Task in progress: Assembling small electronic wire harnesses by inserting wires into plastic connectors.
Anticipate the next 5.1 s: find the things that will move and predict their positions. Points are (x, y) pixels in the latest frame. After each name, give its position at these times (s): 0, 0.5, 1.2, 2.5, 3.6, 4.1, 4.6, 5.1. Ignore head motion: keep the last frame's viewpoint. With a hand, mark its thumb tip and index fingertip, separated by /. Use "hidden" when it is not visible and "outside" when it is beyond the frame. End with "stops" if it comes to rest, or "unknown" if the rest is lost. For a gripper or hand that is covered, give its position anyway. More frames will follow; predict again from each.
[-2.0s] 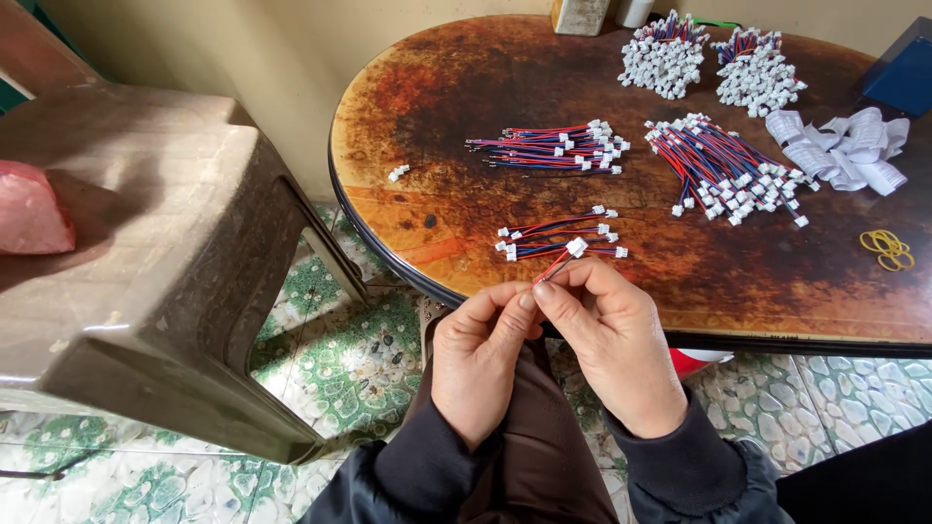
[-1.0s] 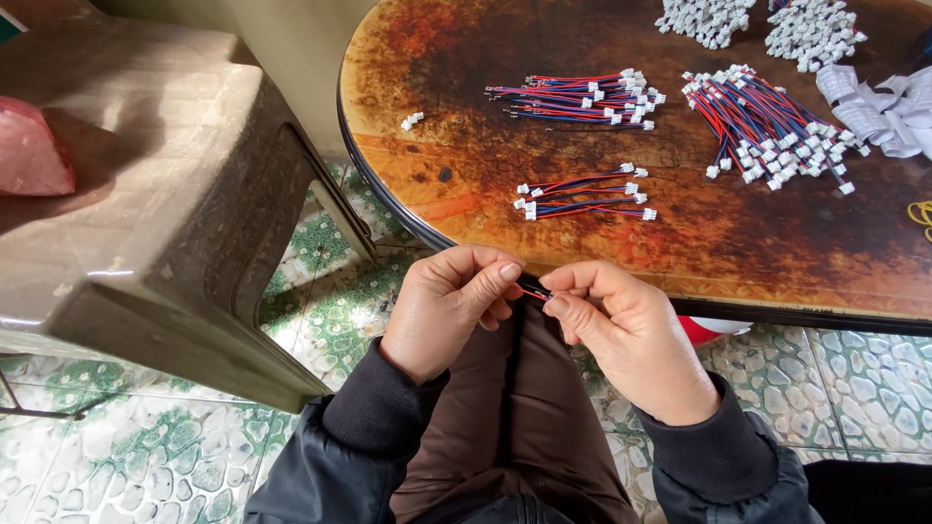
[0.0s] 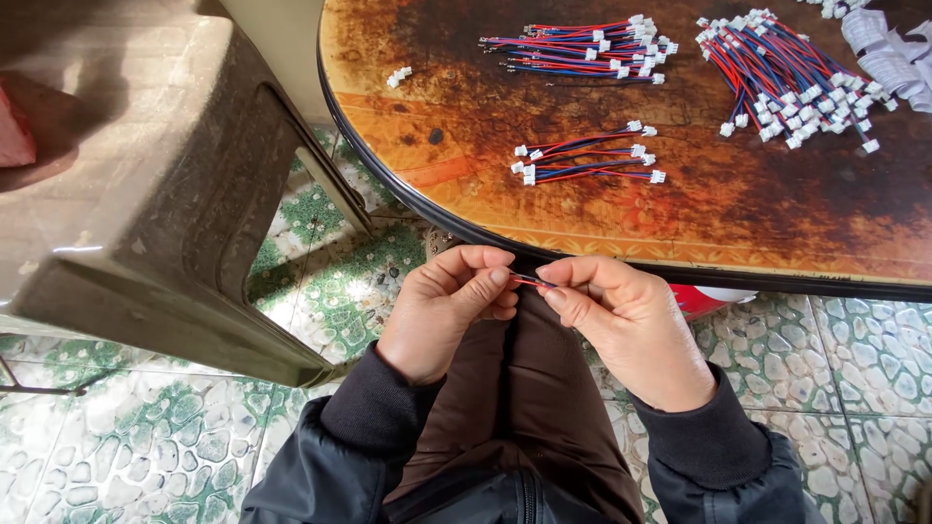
red, blue and black wire harness: (532, 281) (538, 276) (548, 291) (544, 298) (553, 292) (548, 276) (556, 280) (558, 275)
left hand: (501, 275)/(508, 264) (501, 277)/(504, 271) (520, 289)/(532, 272) (532, 299)/(541, 274) (538, 264)/(552, 217) (553, 284)/(555, 287) (546, 288)/(546, 302) (549, 282)/(550, 291)
right hand: (550, 295)/(542, 278) (568, 288)/(562, 284) (568, 302)/(566, 289) (557, 297)/(555, 299) (553, 296)/(558, 310) (572, 285)/(567, 266) (573, 272)/(569, 282) (570, 264)/(564, 276)

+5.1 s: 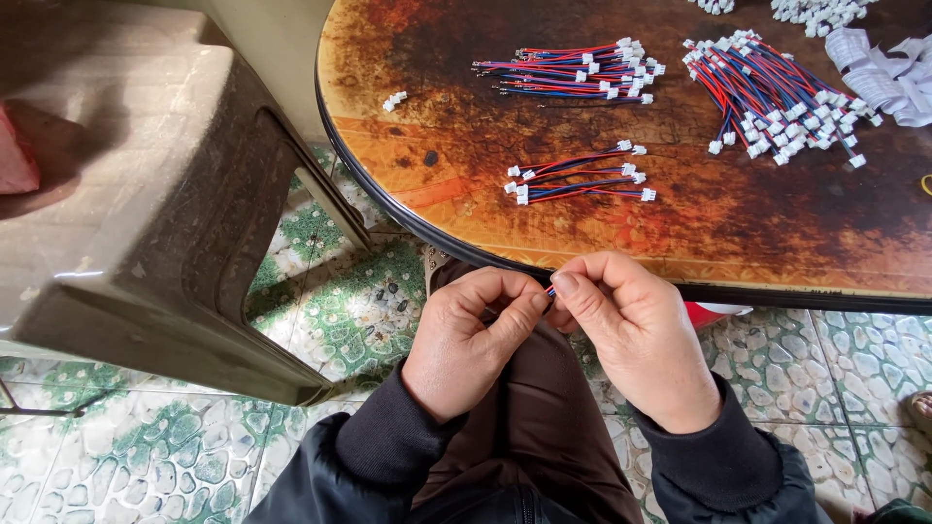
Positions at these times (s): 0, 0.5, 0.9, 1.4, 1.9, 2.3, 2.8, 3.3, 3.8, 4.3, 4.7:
red, blue and black wire harness: (549, 293) (568, 273) (562, 289) (549, 278) (542, 280) (534, 283) (541, 282) (540, 291) (538, 287) (542, 290) (543, 294)
left hand: (540, 299)/(542, 308) (504, 285)/(504, 297) (514, 291)/(516, 298) (513, 279)/(517, 287) (515, 275)/(523, 286) (514, 273)/(521, 281) (518, 279)/(524, 276) (521, 284)/(528, 285) (525, 284)/(527, 283) (528, 285)/(530, 292) (528, 286)/(533, 287)
right hand: (561, 281)/(555, 293) (633, 253)/(622, 275) (587, 286)/(590, 260) (561, 292)/(564, 302) (556, 290)/(552, 296) (545, 290)/(543, 288) (554, 288)/(557, 296) (550, 295)/(554, 303) (549, 293)/(550, 297) (554, 299)/(558, 304) (550, 296)/(550, 302)

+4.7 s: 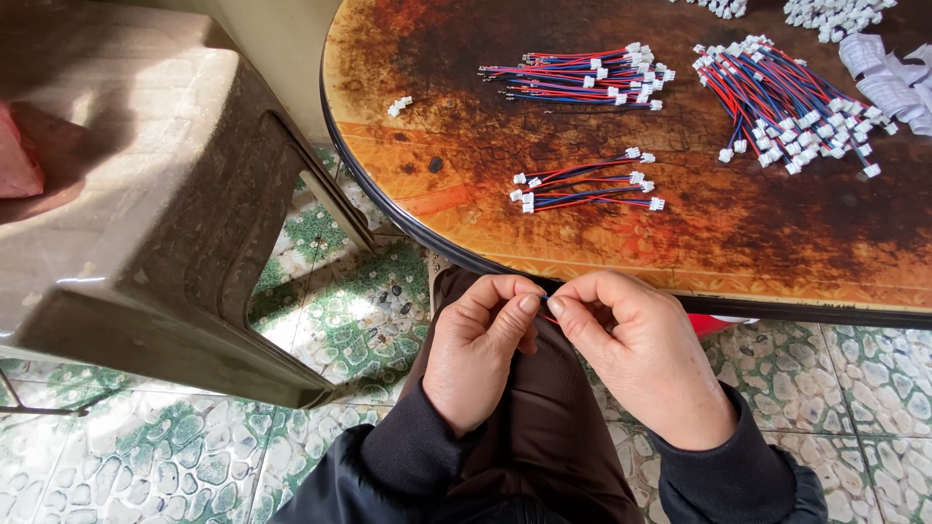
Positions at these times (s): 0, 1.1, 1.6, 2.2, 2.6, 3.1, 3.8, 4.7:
red, blue and black wire harness: (549, 306) (577, 204) (569, 206) (584, 225) (574, 256) (567, 268) (564, 277) (566, 285)
small white plastic connector: (399, 105) hidden hidden (550, 204) (544, 247) (539, 260) (540, 265) (544, 270)
left hand: (534, 297)/(539, 298) (396, 102)/(397, 99) (420, 87)/(417, 96) (538, 198)/(549, 208) (533, 242)/(553, 233) (529, 258)/(545, 252) (527, 263)/(544, 253) (532, 268)/(545, 256)
right hand: (556, 308)/(557, 314) (588, 214)/(586, 225) (574, 208)/(577, 221) (593, 227)/(593, 241) (581, 256)/(584, 271) (576, 269)/(579, 285) (579, 274)/(577, 293) (579, 282)/(585, 302)

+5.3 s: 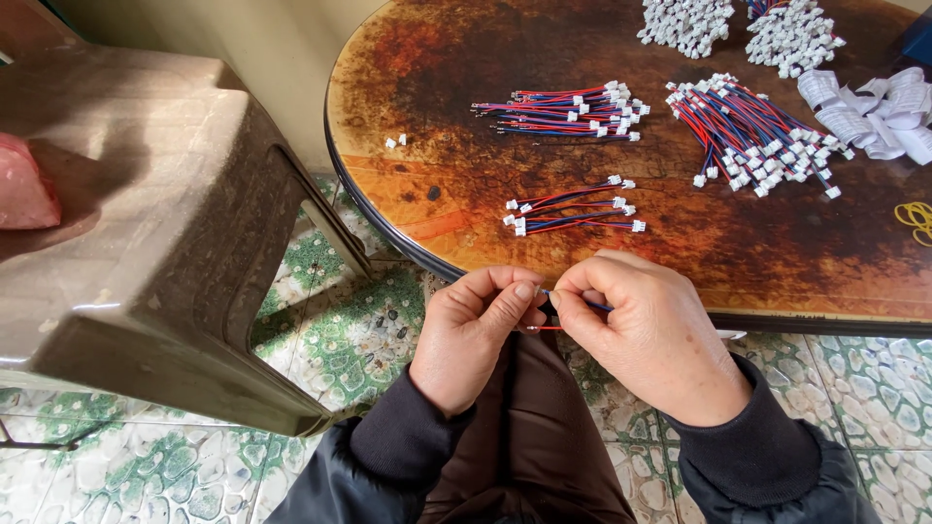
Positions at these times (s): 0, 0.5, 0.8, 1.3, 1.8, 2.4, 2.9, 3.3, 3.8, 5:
red, blue and black wire harness: (558, 304) (552, 300) (553, 301) (551, 303) (560, 301) (551, 311) (547, 313) (547, 307) (544, 311) (543, 319)
small white plastic connector: (537, 293) (536, 291) (541, 292) (541, 293) hidden hidden hidden (517, 293) (520, 300) (528, 309)
left hand: (528, 288)/(539, 284) (529, 290)/(538, 282) (533, 293)/(541, 289) (534, 292)/(543, 291) (503, 270)/(511, 271) (535, 304)/(541, 308) (531, 297)/(535, 314) (506, 290)/(523, 281) (509, 298)/(525, 295) (518, 306)/(533, 307)
right hand: (566, 299)/(569, 313) (563, 301)/(564, 310) (563, 305)/(565, 316) (564, 301)/(564, 315) (569, 302)/(570, 315) (559, 311)/(559, 324) (556, 311)/(554, 324) (559, 305)/(555, 315) (555, 305)/(556, 323) (551, 311)/(558, 325)

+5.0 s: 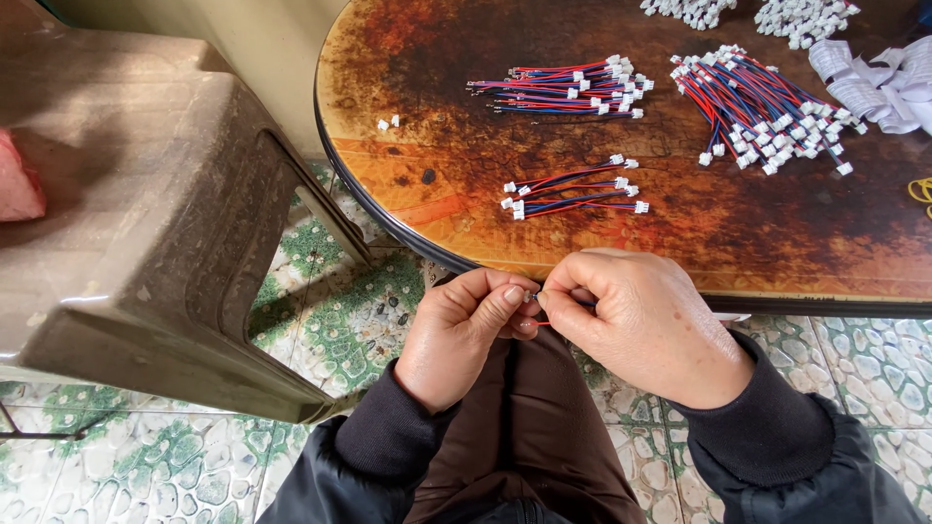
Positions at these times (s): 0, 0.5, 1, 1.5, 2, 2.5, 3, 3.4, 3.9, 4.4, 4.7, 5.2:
red, blue and black wire harness: (542, 306) (538, 308) (533, 295) (532, 291) (537, 286) (538, 287) (538, 288) (537, 290) (535, 291) (547, 227) (553, 199) (571, 202)
small white plastic connector: (527, 295) (527, 296) (524, 286) (517, 280) (509, 281) (515, 286) (518, 289) (518, 289) (522, 290) (541, 227) (545, 199) (515, 215)
left hand: (516, 293)/(532, 294) (523, 291)/(529, 301) (509, 288)/(519, 269) (510, 282)/(521, 280) (499, 276)/(503, 265) (506, 283)/(509, 264) (509, 287)/(513, 267) (508, 287)/(511, 269) (513, 289)/(516, 270) (534, 224)/(533, 209) (541, 189)/(541, 176) (519, 153)/(529, 150)
right hand: (550, 297)/(557, 312) (546, 296)/(553, 312) (544, 291)/(548, 305) (544, 288)/(542, 284) (533, 333)/(517, 317) (547, 296)/(555, 303) (548, 295)/(555, 304) (550, 294)/(558, 311) (543, 289)/(557, 311) (550, 228)/(567, 243) (557, 188)/(565, 197) (628, 111)/(633, 109)

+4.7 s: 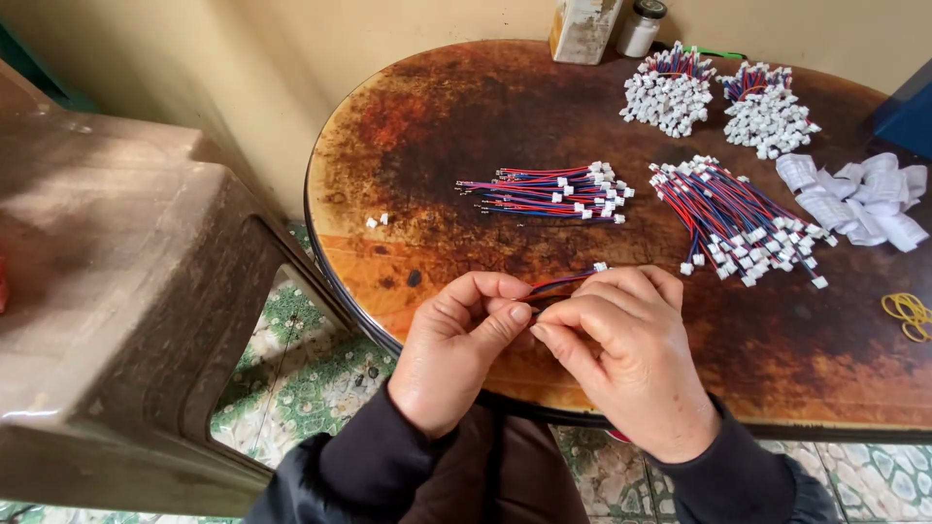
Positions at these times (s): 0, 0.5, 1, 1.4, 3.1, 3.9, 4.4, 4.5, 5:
red, blue and black wire harness: (537, 313) (556, 316) stops
small white plastic connector: (530, 313) (500, 328) stops
red, blue and black wire harness: (553, 215) (545, 215) (564, 224) (617, 204) hidden (565, 432) (555, 451) (549, 459) (533, 432)
left hand: (526, 309)/(526, 295) (504, 265)/(514, 261) (522, 259)/(526, 229) (545, 245)/(525, 205) (527, 453)/(525, 475) (525, 452)/(528, 463) (509, 456)/(508, 470) (514, 469)/(521, 479) (498, 441)/(505, 434)
right hand: (541, 321)/(550, 329) (610, 217)/(615, 213) (618, 229)/(617, 226) (673, 208)/(670, 195) (576, 488)/(575, 467) (604, 427)/(594, 446) (590, 488)/(588, 464) (541, 482)/(537, 450) (548, 452)/(549, 457)

